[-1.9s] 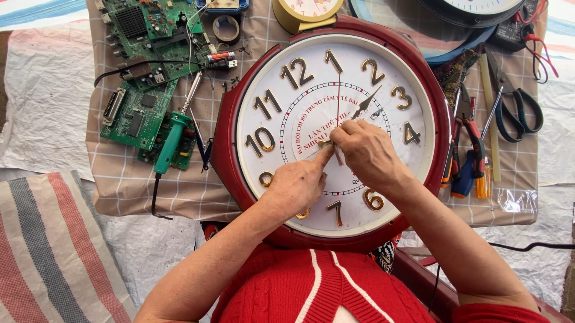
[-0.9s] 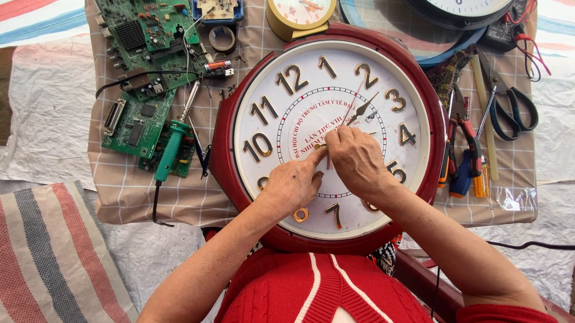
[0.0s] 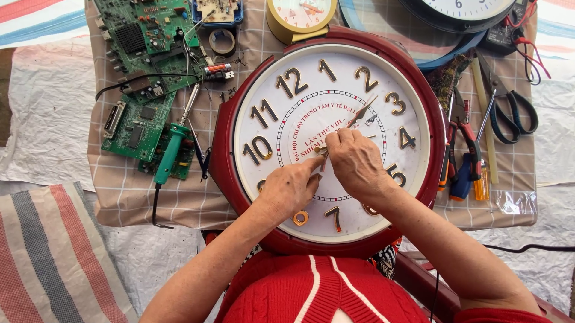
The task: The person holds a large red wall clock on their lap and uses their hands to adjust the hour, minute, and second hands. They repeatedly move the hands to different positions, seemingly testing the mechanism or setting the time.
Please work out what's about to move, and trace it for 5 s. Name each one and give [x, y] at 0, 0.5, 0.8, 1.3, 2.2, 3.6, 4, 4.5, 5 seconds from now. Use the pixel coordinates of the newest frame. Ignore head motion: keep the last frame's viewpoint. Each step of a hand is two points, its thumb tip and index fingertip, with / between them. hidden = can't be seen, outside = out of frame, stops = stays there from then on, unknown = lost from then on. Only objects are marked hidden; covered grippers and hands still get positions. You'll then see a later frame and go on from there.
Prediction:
thin red second hand: [350, 118] [351, 120] [353, 121] [355, 122] [361, 127] [357, 149] stops

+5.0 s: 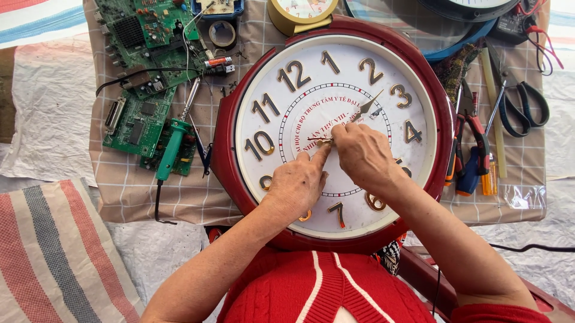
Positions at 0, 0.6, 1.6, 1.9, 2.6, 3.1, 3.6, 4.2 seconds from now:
thin red second hand: [356, 143] [355, 142] [344, 160] [346, 162] [331, 143] [331, 143] [318, 154] [311, 149]
left hand: [322, 173]/[325, 142] [323, 172]/[325, 139] [323, 171]/[327, 140] [323, 171]/[327, 140] [320, 169]/[327, 140] [319, 170]/[323, 145] [311, 161]/[310, 154] [303, 154]/[304, 150]

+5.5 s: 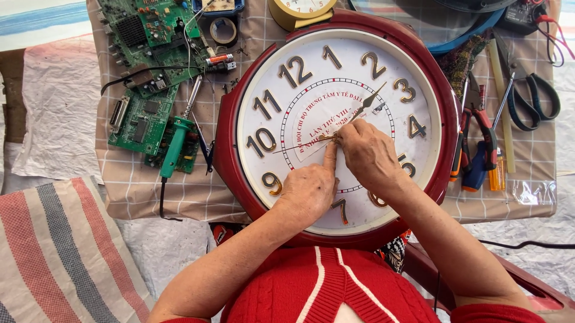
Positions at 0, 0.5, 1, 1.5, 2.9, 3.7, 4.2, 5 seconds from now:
thin red second hand: [306, 144] [315, 107] [346, 103] [349, 102] [348, 104] [350, 104] [351, 102] [361, 104]
left hand: [332, 178]/[327, 142] [333, 178]/[327, 142] [332, 178]/[327, 142] [332, 173]/[327, 142] [320, 165]/[327, 135] [331, 148]/[333, 138] [339, 136]/[336, 134] [333, 140]/[334, 136]
right hand: [340, 138]/[345, 141] [344, 139]/[349, 141] [349, 131]/[343, 131] [342, 133]/[342, 137] [341, 138]/[339, 133] [347, 138]/[342, 132] [348, 137]/[343, 134] [347, 138]/[349, 130]

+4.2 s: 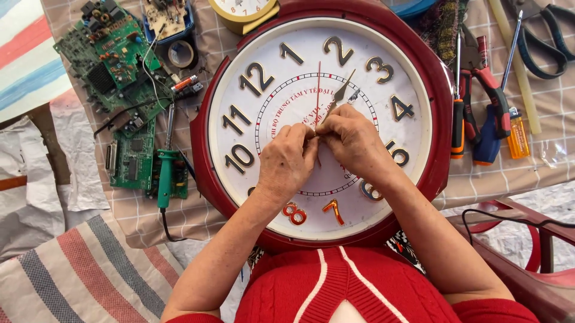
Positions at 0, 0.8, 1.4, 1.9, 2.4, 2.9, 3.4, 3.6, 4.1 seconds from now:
thin red second hand: [318, 99] [330, 98] [337, 102] stops
gold minute hand: [334, 103] [336, 103] [342, 103] [343, 106] stops
right hand: [324, 136]/[318, 134] [324, 137]/[324, 128] [325, 139]/[331, 110] [327, 140]/[330, 118] [339, 142]/[321, 136] [346, 156]/[321, 133] [345, 153]/[320, 131] stops

